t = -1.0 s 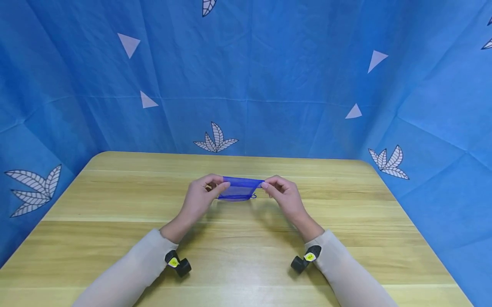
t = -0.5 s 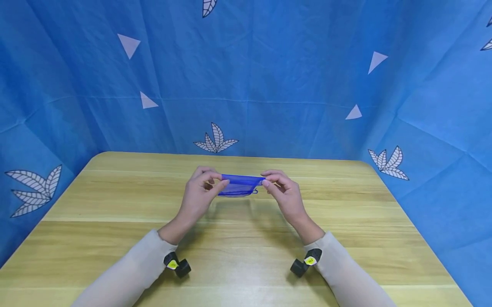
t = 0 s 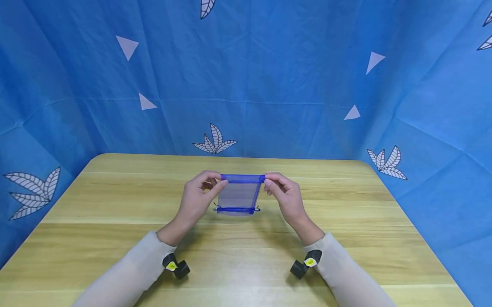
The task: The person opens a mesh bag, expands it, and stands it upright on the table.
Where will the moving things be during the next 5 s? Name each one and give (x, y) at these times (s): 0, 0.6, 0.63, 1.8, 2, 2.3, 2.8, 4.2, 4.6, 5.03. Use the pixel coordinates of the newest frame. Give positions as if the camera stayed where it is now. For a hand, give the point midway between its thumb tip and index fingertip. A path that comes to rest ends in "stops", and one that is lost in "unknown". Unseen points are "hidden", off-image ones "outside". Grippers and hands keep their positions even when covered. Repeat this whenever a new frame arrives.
blue mesh drawstring bag: (239, 194) (241, 191) (241, 191) (241, 195) (242, 197) (242, 200) (240, 204) stops

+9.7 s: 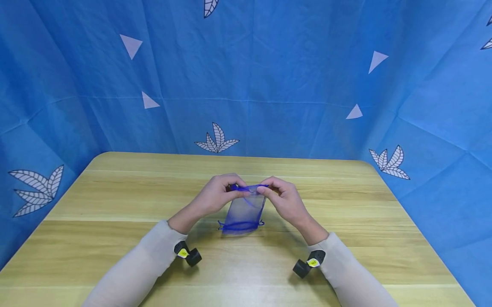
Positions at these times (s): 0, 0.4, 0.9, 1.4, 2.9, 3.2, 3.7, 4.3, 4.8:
blue mesh drawstring bag: (244, 210) (245, 215) (245, 213) (243, 209) (244, 207) (247, 209) (253, 206) stops

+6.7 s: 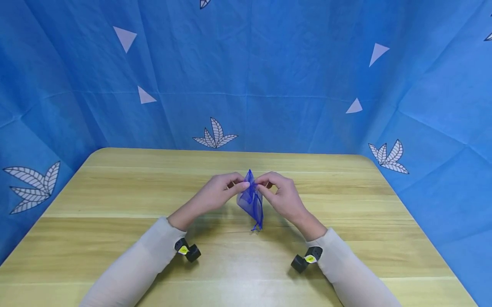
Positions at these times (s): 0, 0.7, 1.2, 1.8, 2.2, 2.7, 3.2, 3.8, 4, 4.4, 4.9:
blue mesh drawstring bag: (251, 200) (246, 198) (246, 203) (246, 207) (246, 208) (249, 208) (245, 211) (248, 188) (248, 187) (252, 188) (250, 183)

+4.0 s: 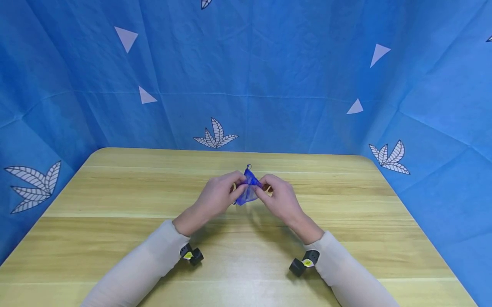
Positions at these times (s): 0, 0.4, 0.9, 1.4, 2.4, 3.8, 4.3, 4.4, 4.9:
left hand: (247, 185) (250, 190) (247, 184) (249, 196) (243, 184) (247, 189) (240, 188) (240, 188) (245, 190)

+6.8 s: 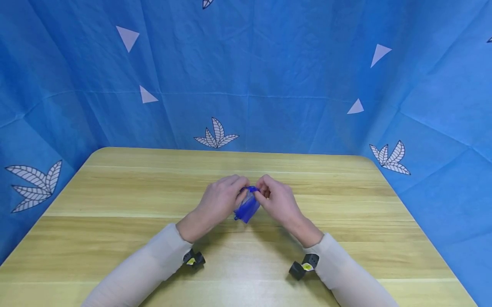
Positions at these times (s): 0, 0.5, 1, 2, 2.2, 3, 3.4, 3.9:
blue mesh drawstring bag: (248, 205) (248, 199) (251, 202) (251, 203) (248, 204) (251, 199) (251, 196) (251, 193)

